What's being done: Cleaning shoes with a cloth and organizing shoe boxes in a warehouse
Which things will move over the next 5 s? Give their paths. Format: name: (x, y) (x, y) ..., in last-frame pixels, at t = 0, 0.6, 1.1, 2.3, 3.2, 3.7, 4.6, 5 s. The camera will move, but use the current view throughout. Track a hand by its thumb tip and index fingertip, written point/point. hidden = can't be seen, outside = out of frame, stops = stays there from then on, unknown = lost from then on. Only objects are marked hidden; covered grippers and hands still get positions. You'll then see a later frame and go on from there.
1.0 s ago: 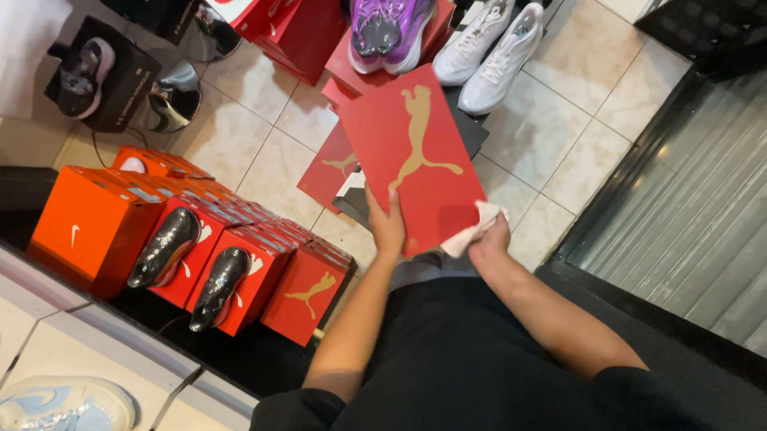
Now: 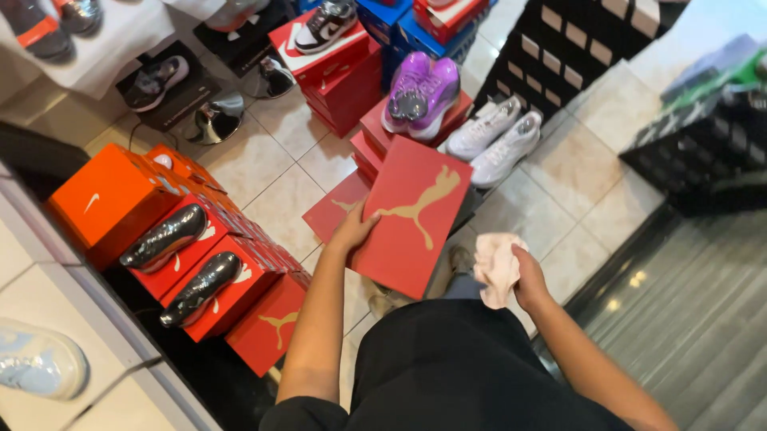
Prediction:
red Puma shoe box: (410, 215) (445, 203) (465, 247) (463, 261) (463, 253) (431, 212) (323, 311) (286, 328)
pale pink cleaning cloth: (497, 267) (512, 141) (534, 234) (499, 231) (532, 300) (511, 176) (380, 288) (324, 310)
left hand: (381, 213)/(370, 194) (432, 212)/(418, 186) (450, 343)/(407, 324) (440, 345)/(422, 330) (422, 337)/(412, 318) (387, 263)/(388, 277) (285, 358)/(283, 355) (256, 368)/(258, 367)
right hand: (505, 240)/(502, 242) (520, 123)/(517, 113) (522, 232)/(504, 228) (500, 251)/(493, 242) (522, 295)/(510, 291) (489, 158)/(482, 152) (349, 282)/(351, 255) (305, 305)/(311, 283)

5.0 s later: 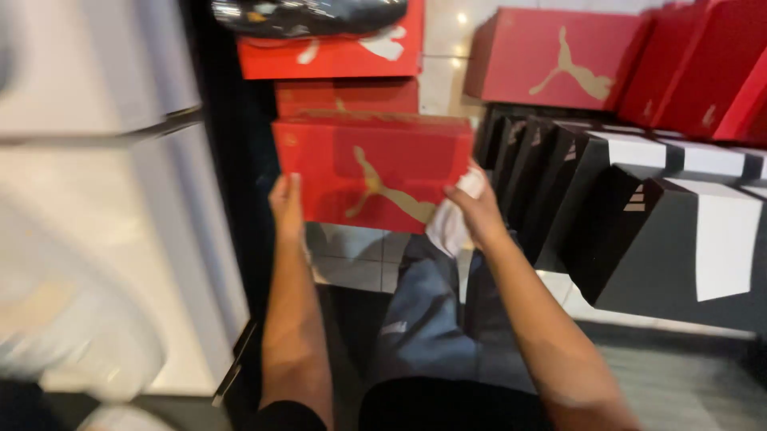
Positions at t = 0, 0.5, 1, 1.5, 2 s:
red Puma shoe box: (374, 172) (326, 135) (322, 129) (349, 119) (349, 119)
pale pink cleaning cloth: (453, 218) (405, 166) (399, 159) (473, 189) outside
left hand: (299, 175)/(298, 169) (260, 138)/(256, 138) (260, 135)/(264, 138) (372, 120)/(369, 107) (518, 76)/(511, 62)
right hand: (439, 190)/(463, 158) (390, 138)/(410, 113) (385, 131)/(404, 109) (459, 192)/(478, 159) outside

